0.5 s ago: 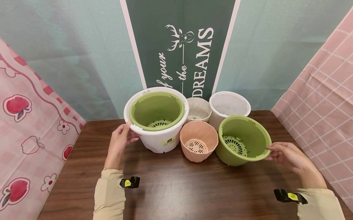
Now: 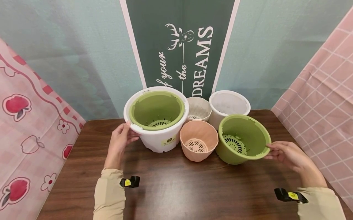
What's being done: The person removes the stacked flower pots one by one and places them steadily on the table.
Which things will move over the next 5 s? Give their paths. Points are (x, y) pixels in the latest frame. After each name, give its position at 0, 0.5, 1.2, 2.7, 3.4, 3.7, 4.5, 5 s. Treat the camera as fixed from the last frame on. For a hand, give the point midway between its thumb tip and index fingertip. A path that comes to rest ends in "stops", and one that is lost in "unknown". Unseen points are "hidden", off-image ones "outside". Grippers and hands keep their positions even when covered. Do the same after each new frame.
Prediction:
right hand: (274, 147) (275, 148) (279, 141) (238, 125) (213, 126) (207, 125) (197, 122) (193, 119)

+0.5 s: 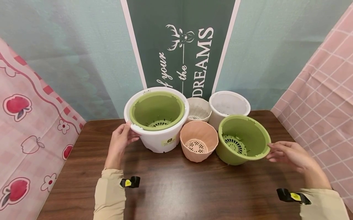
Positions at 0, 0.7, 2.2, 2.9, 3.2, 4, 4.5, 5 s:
right hand: (275, 148) (279, 142) (238, 126) (213, 126) (207, 125) (197, 122) (193, 120) (190, 117)

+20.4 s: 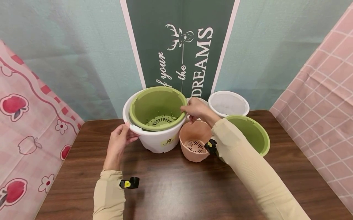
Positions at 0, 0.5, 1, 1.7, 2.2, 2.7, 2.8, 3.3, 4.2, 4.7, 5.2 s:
green plastic flower pot: (158, 109) (158, 110) (159, 109) (159, 108) (158, 107) (157, 107) (157, 107) (157, 106) (156, 102) (156, 99) (155, 96)
right hand: (187, 112) (187, 113) (187, 113) (187, 111) (186, 110) (185, 107) (185, 106) (185, 104) (186, 96) (187, 93) (188, 90)

